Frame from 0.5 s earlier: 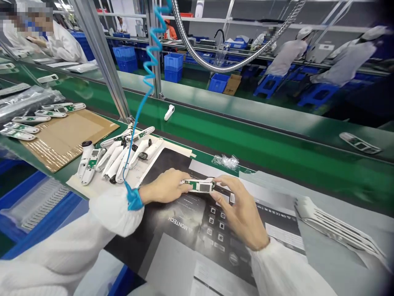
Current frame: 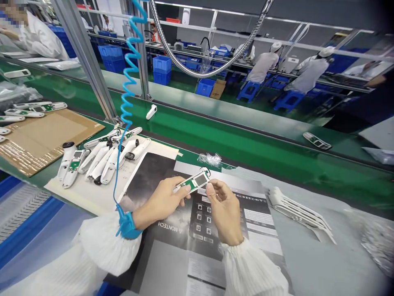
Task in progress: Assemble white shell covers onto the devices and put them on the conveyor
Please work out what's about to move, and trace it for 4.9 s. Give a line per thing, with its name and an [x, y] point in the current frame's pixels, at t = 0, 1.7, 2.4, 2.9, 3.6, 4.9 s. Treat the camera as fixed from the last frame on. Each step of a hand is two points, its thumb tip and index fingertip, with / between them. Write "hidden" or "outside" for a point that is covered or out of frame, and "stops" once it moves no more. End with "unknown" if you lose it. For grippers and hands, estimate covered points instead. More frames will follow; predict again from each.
white handheld thermometer device: [193, 183] hidden [260, 216] [239, 218] [240, 224] [179, 119]
white shell cover: hidden [312, 241] [240, 217] [219, 217] [227, 224] hidden
right hand: [207, 183]/[207, 184] [344, 248]/[349, 254] [268, 227]/[258, 215] [227, 220]/[222, 215] [243, 198]/[226, 204] unknown

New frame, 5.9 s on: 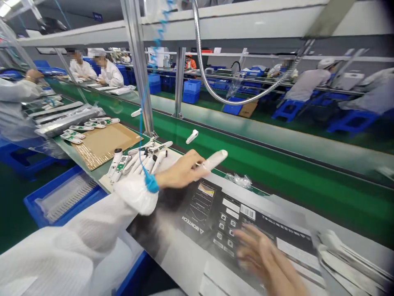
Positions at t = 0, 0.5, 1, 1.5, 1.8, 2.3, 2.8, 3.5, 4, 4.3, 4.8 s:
white handheld thermometer device: [212, 161] [222, 229] [204, 208] [185, 210] [187, 210] [186, 210] [215, 231] [241, 238] [247, 248] [241, 241] [219, 231]
white shell cover: hidden hidden hidden [350, 268] [359, 281] [360, 287] outside [247, 249] [253, 255] [244, 241] [223, 231]
left hand: [206, 174]/[203, 169] [223, 236]/[227, 233] [204, 209]/[205, 210] [191, 215]/[187, 210] [195, 215]/[192, 211] [194, 216]/[191, 210] [233, 246]/[224, 230] [239, 247]/[239, 234] [243, 265]/[241, 239] [236, 250]/[233, 233] [237, 237]/[241, 228]

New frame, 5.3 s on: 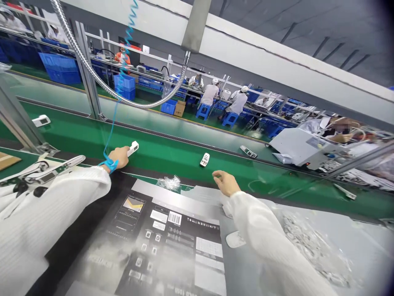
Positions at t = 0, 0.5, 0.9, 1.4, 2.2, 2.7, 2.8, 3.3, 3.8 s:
white handheld thermometer device: [130, 150] outside stops
white handheld thermometer device: [204, 160] [198, 154] [156, 234] [121, 232] [80, 273] outside [143, 269] [179, 270] [172, 266]
white shell cover: [235, 239] [235, 239] [235, 239] [235, 239] [235, 239] [252, 260] [257, 265] [185, 282] [177, 278]
left hand: [130, 149]/[133, 150] [116, 263]/[119, 230] [157, 232]/[159, 231] [129, 226]/[133, 237] [85, 277]/[81, 274] [117, 270]/[126, 255] [136, 269]/[140, 244] [179, 268]/[179, 243] [174, 266]/[174, 245]
right hand: [216, 178]/[211, 175] [197, 157]/[199, 150] [179, 204]/[178, 203] [169, 222]/[169, 231] [246, 225]/[243, 225] unknown

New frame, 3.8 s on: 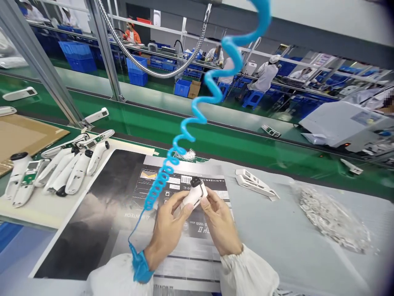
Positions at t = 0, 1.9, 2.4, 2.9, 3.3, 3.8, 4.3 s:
white handheld thermometer device: [193, 197] [143, 119] [114, 111] stops
white handheld thermometer device: [98, 138] [98, 138] [138, 125] [175, 198] [159, 181] [166, 182] [158, 185]
left hand: [193, 205]/[192, 194] [146, 132]/[142, 129] [120, 121]/[116, 114] [169, 200]/[175, 198] [155, 181]/[160, 180] [162, 188]/[165, 183] [155, 186]/[158, 185]

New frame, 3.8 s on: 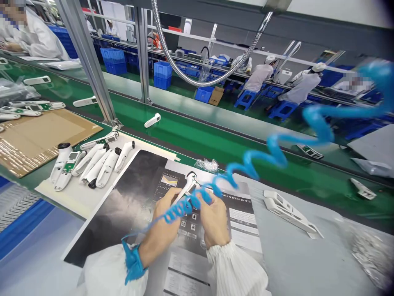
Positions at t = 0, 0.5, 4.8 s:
white handheld thermometer device: [185, 190] [176, 192] hidden
white shell cover: [288, 210] [288, 210] [297, 264]
left hand: [186, 199]/[188, 194] [178, 195]/[179, 193] unknown
right hand: [195, 186]/[193, 190] [212, 169]/[211, 174] [299, 268]/[296, 258]

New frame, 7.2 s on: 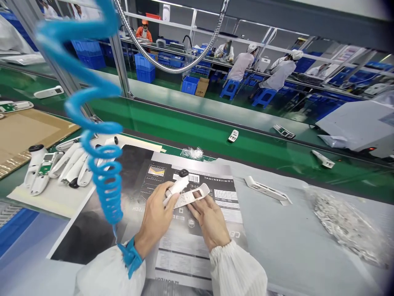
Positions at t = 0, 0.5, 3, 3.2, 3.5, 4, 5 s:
white handheld thermometer device: [176, 187] [188, 197] [151, 123] stops
white handheld thermometer device: [233, 136] [233, 136] [204, 124] [205, 122] [189, 132] [181, 178] [158, 168]
left hand: [178, 194]/[178, 186] [189, 201]/[191, 196] [201, 125]/[196, 124] [205, 126]/[202, 122] [198, 121]/[193, 120] [180, 187]/[185, 175] [165, 179]/[168, 173]

